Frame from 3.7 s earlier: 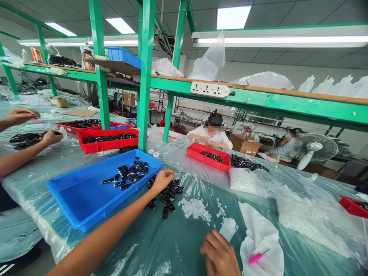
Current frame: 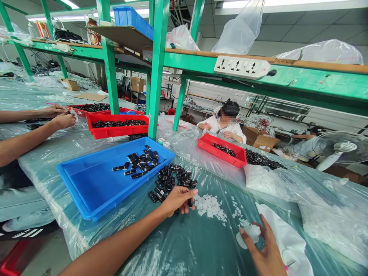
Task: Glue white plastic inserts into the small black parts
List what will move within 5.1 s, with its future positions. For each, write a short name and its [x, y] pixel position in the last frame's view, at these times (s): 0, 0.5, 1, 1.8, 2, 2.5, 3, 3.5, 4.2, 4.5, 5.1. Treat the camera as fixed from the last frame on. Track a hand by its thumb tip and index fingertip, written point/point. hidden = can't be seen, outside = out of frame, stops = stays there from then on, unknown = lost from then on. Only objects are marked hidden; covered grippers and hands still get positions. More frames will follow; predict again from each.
small black part: hidden hidden hidden hidden hidden [185, 180] [193, 185] hidden hidden hidden hidden
small black part: hidden hidden hidden hidden hidden hidden hidden hidden [182, 200] [193, 192] [196, 191]
left hand: [197, 190]/[194, 202] [198, 192]/[198, 201] [201, 199]/[196, 206] [180, 189]/[181, 182] [174, 187]/[181, 183] [184, 183]/[186, 177] [194, 193]/[196, 180] [175, 182]/[178, 175] [180, 204]/[184, 201] [197, 196]/[198, 190] [201, 197]/[201, 189]

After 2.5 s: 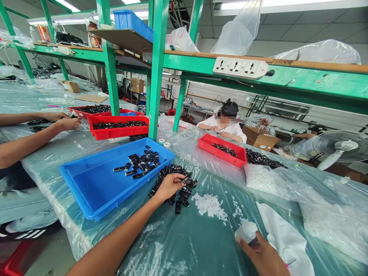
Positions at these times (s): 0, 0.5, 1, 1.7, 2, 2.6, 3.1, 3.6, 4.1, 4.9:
translucent glue bottle: [246, 232] [245, 231] [246, 232] [245, 232] [244, 232] [245, 231] [245, 231] [245, 231] [245, 231] [240, 226]
small black part: [186, 180] [193, 185] hidden hidden hidden hidden hidden hidden hidden hidden
small black part: hidden hidden hidden [182, 200] [193, 191] [196, 191] [191, 197] [197, 203] [196, 203] [204, 216]
left hand: [184, 183]/[186, 176] [194, 192]/[196, 180] [176, 182]/[178, 175] [181, 204]/[185, 201] [197, 196]/[199, 190] [201, 196]/[201, 189] [199, 201]/[203, 199] [202, 200]/[200, 207] [200, 192]/[205, 202] [211, 220]/[211, 223]
right hand: [240, 234]/[248, 242] [240, 235]/[248, 242] [240, 234]/[248, 240] [240, 233]/[248, 236] [240, 234]/[246, 238] [240, 235]/[247, 238] [239, 235]/[247, 240] [239, 234]/[247, 237] [240, 235]/[246, 238] [235, 230]/[234, 220]

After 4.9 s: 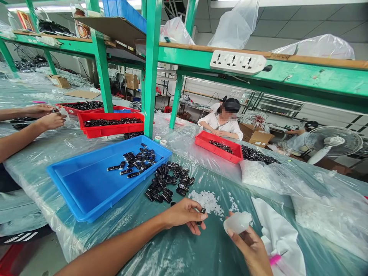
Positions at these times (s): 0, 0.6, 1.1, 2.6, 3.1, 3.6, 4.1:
translucent glue bottle: [237, 223] [223, 226] [235, 224] [232, 234] [233, 238] stops
small black part: [201, 214] [202, 214] [204, 224] [203, 228] [203, 229] stops
left hand: [208, 217]/[208, 221] [209, 220]/[207, 223] [210, 239]/[208, 229] [211, 243]/[210, 234] [211, 244]/[211, 235] [210, 244]/[211, 235] [210, 245]/[208, 236]
right hand: [232, 227]/[231, 216] [218, 232]/[220, 224] [230, 228]/[226, 216] [236, 226]/[227, 225] [234, 232]/[233, 230] stops

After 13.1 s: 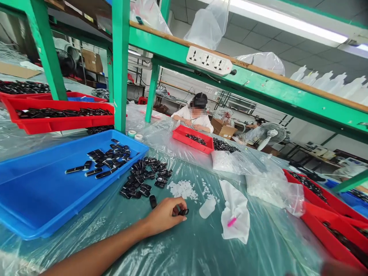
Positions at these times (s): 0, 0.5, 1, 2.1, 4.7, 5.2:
pink needle tool: [232, 222] [232, 222] [232, 222] [234, 227] hidden [250, 213]
small black part: [183, 212] [183, 212] [184, 212] [185, 221] [186, 226] [187, 222]
left hand: [186, 219]/[185, 214] [186, 219]/[186, 214] [187, 219]/[187, 214] [186, 229]/[191, 224] [188, 235]/[194, 230] [189, 232]/[194, 225]

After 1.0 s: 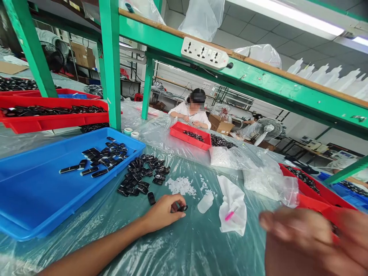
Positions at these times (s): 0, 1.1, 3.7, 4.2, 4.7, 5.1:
pink needle tool: [229, 215] [230, 220] hidden [246, 206] [224, 210] [224, 210]
small black part: [182, 208] [182, 216] [184, 221] [184, 217] [187, 247] [186, 248]
left hand: [184, 214]/[185, 210] [184, 223]/[189, 219] [186, 229]/[192, 224] [187, 226]/[191, 220] [184, 265]/[193, 249] [179, 272]/[190, 252]
right hand: [314, 240]/[351, 215] [223, 219]/[224, 215] unknown

